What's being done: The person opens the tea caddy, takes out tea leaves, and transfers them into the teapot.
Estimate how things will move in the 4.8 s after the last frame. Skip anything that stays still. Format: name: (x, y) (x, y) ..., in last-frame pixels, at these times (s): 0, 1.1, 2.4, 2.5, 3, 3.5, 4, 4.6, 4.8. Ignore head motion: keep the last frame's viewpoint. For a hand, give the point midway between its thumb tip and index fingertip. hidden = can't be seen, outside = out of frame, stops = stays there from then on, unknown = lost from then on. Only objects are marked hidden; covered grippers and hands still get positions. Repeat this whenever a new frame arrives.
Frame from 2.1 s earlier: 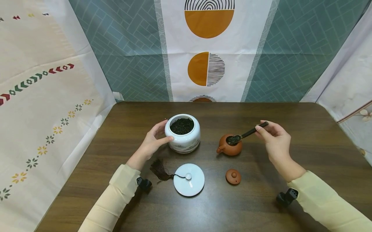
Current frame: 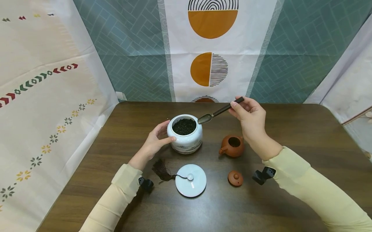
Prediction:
dark-handled tea scoop: (221, 110) (195, 119) (195, 122) (196, 121) (201, 116) (217, 110) (239, 116) (256, 132) (255, 135)
right hand: (232, 100) (194, 112) (202, 112) (203, 112) (212, 106) (229, 102) (252, 108) (267, 125) (267, 126)

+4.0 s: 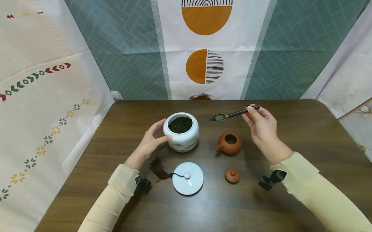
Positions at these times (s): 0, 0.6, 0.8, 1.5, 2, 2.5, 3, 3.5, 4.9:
dark-handled tea scoop: (235, 113) (252, 130) (253, 133) (252, 132) (270, 132) (269, 147) (266, 152) (263, 155) (264, 158)
left hand: (167, 128) (167, 128) (166, 128) (166, 128) (167, 128) (166, 128) (167, 128) (167, 128) (170, 119)
right hand: (247, 105) (263, 122) (263, 123) (259, 120) (280, 122) (277, 136) (275, 139) (271, 141) (267, 136)

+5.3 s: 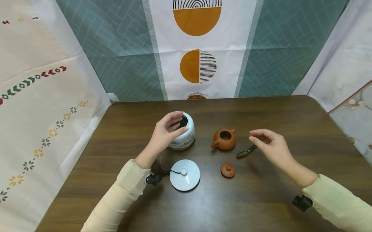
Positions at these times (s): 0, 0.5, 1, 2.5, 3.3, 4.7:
small brown clay teapot lid: (228, 170) (228, 170) (228, 170) (232, 160) (230, 138) (225, 135)
left hand: (183, 121) (202, 123) (212, 129) (218, 137) stops
right hand: (249, 136) (235, 149) (225, 160) (230, 159) (230, 137) (224, 132)

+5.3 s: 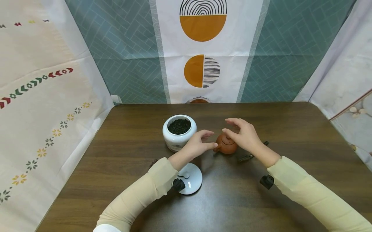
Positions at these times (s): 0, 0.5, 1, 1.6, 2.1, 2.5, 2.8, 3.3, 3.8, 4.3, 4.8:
white tea caddy lid with tassel: (187, 179) (187, 179) (187, 179) (187, 179) (187, 178) (186, 178) (184, 176) (175, 169) (162, 153) (153, 132) (155, 116)
left hand: (215, 139) (206, 147) (198, 165) (190, 175) (188, 176) (188, 175) (186, 173) (175, 167) (162, 150) (153, 129) (155, 111)
right hand: (223, 125) (208, 120) (194, 123) (186, 127) stops

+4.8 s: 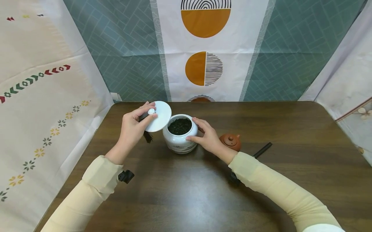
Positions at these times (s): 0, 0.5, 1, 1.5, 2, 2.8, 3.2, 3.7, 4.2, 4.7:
white tea caddy lid with tassel: (155, 117) (167, 113) (176, 117) (179, 121) (181, 122) stops
left hand: (154, 111) (165, 107) (174, 111) (179, 115) (181, 117) (181, 117) (181, 117) (182, 117) (182, 117) (178, 118)

